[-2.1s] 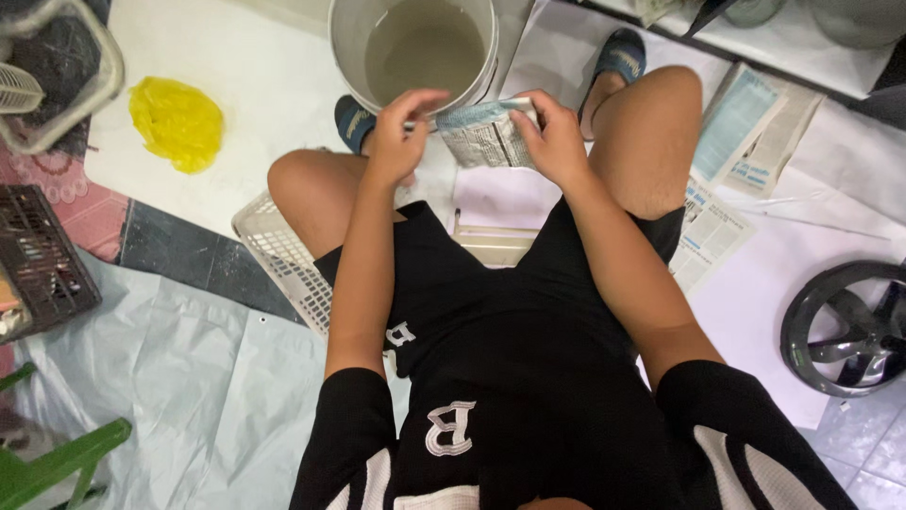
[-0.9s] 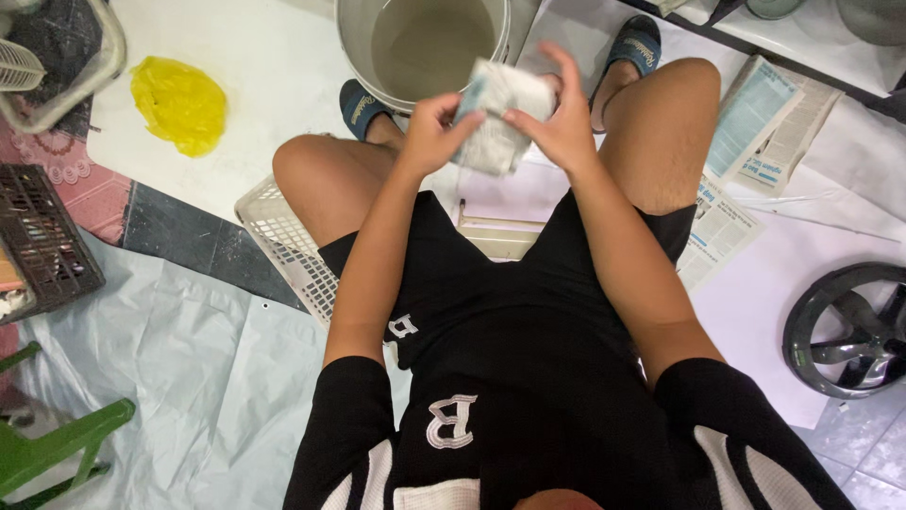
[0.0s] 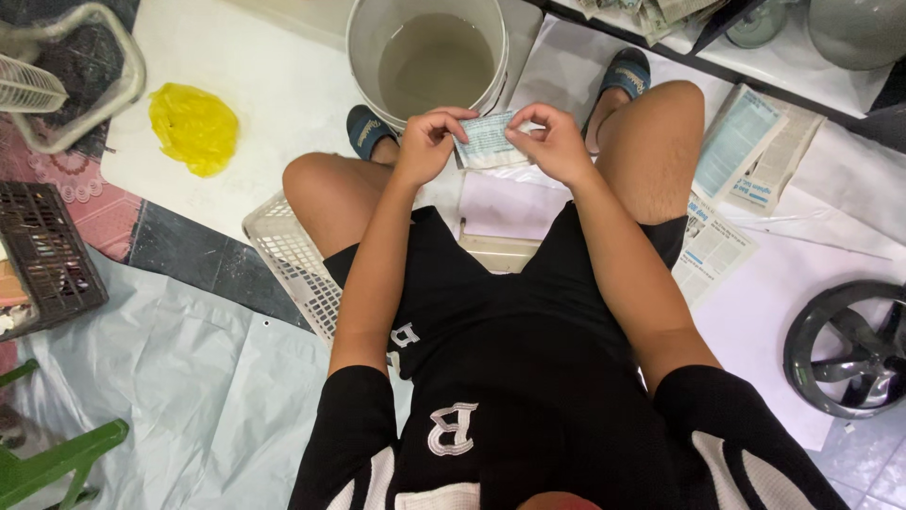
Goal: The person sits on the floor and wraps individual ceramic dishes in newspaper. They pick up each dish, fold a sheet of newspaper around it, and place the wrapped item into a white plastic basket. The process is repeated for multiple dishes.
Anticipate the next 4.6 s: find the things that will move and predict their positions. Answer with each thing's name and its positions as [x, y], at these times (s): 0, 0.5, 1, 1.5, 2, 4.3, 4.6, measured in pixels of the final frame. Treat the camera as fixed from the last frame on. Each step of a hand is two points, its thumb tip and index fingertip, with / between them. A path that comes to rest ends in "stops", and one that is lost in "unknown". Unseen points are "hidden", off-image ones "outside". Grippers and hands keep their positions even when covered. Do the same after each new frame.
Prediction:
folded piece of newspaper: [491, 140] [487, 148] [494, 184] [495, 150] [495, 150] hidden hidden
left hand: [454, 139]/[463, 139] [481, 135]/[479, 130] [481, 175]/[481, 164] [466, 146]/[477, 135] [470, 140]/[480, 129] [587, 158]/[608, 128] [577, 156]/[594, 134]
right hand: [513, 131]/[513, 125] [497, 127]/[503, 126] [500, 153]/[502, 142] [502, 144]/[496, 134] [501, 145]/[503, 124] unknown

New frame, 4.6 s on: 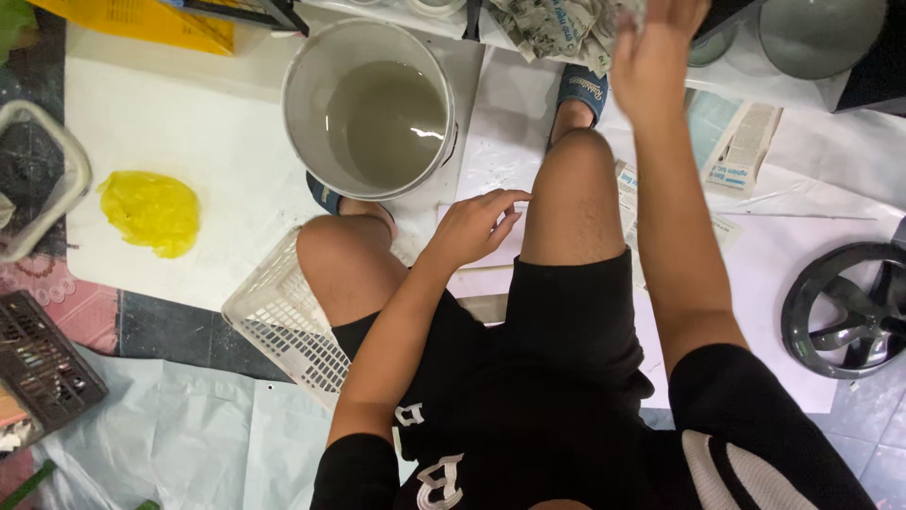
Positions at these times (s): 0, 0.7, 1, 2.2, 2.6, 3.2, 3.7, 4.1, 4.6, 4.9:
clear drinking glass: hidden hidden hidden hidden hidden hidden [334, 121] [338, 145] [359, 146] [380, 111]
left hand: [516, 216]/[528, 195] [305, 325]/[289, 311] [300, 326]/[293, 315] [276, 136]/[245, 113] [325, 140]/[275, 97] [298, 112]/[215, 73] [360, 147]/[321, 112] [356, 184]/[292, 143] [266, 243]/[255, 248] [211, 442]/[183, 470]
right hand: [608, 35]/outside [409, 273]/[393, 256] [386, 284]/[377, 282] [343, 144]/[324, 95] unknown

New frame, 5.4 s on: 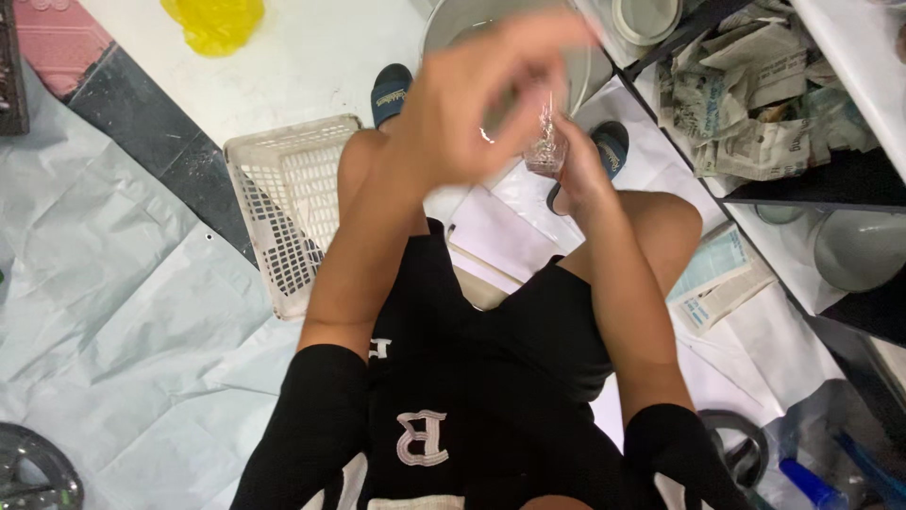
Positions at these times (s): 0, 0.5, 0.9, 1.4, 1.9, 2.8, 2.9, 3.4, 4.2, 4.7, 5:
clear drinking glass: [548, 137] [523, 120] [508, 113] [504, 90] [529, 66] [530, 77] [530, 82] [521, 75] [524, 90] [513, 78] [505, 78]
left hand: [546, 88]/[568, 45] [501, 54]/[517, 20] [497, 41]/outside [490, 44]/[498, 13] [515, 101]/[534, 16] [521, 106]/[527, 54] [522, 111]/[526, 58] [509, 105]/[515, 52] [500, 114]/[517, 66] [497, 111]/[503, 57] [489, 117]/[487, 59]
right hand: [559, 112]/[544, 112] [515, 114]/[537, 115] [504, 130]/[521, 98] [499, 115]/[511, 75] [519, 90]/[544, 40] [530, 111]/[512, 97] [528, 116]/[511, 104] [520, 112]/[503, 102] [522, 124]/[500, 109] [523, 100]/[531, 85] [534, 92]/[537, 83]

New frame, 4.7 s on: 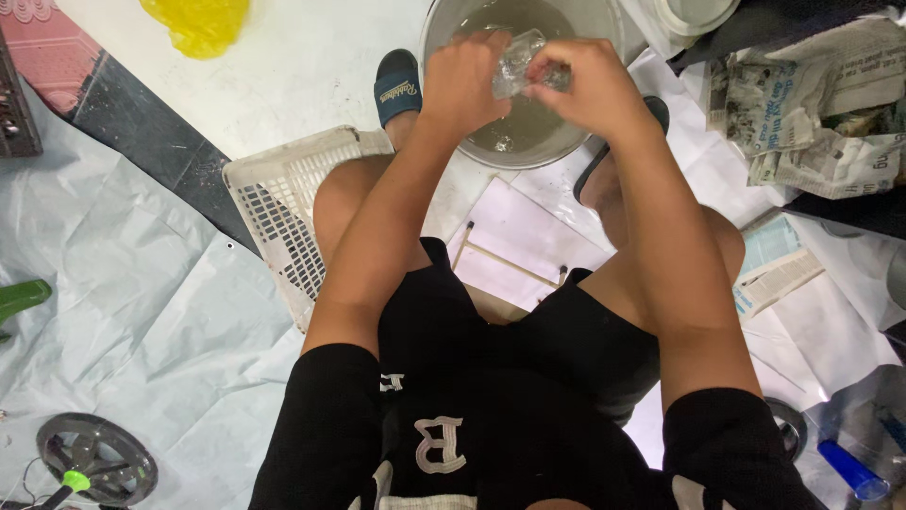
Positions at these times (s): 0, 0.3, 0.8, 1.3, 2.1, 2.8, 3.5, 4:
clear drinking glass: [515, 64] [508, 60] [511, 70] [500, 77] [515, 60] [529, 45] [519, 80] [514, 78]
left hand: [502, 100]/[503, 38] [493, 105]/[485, 41] [496, 116]/[477, 62] [501, 112]/[472, 68] [510, 50]/[505, 21] [510, 62]/[511, 5] [518, 122]/[512, 54] [500, 110]/[503, 62]
right hand: [527, 93]/[535, 74] [540, 80]/[544, 68] [538, 100]/[540, 83] [520, 73]/[503, 116] [524, 56]/[532, 67] [524, 79]/[547, 29] [508, 120]/[520, 77] [505, 121]/[494, 103]

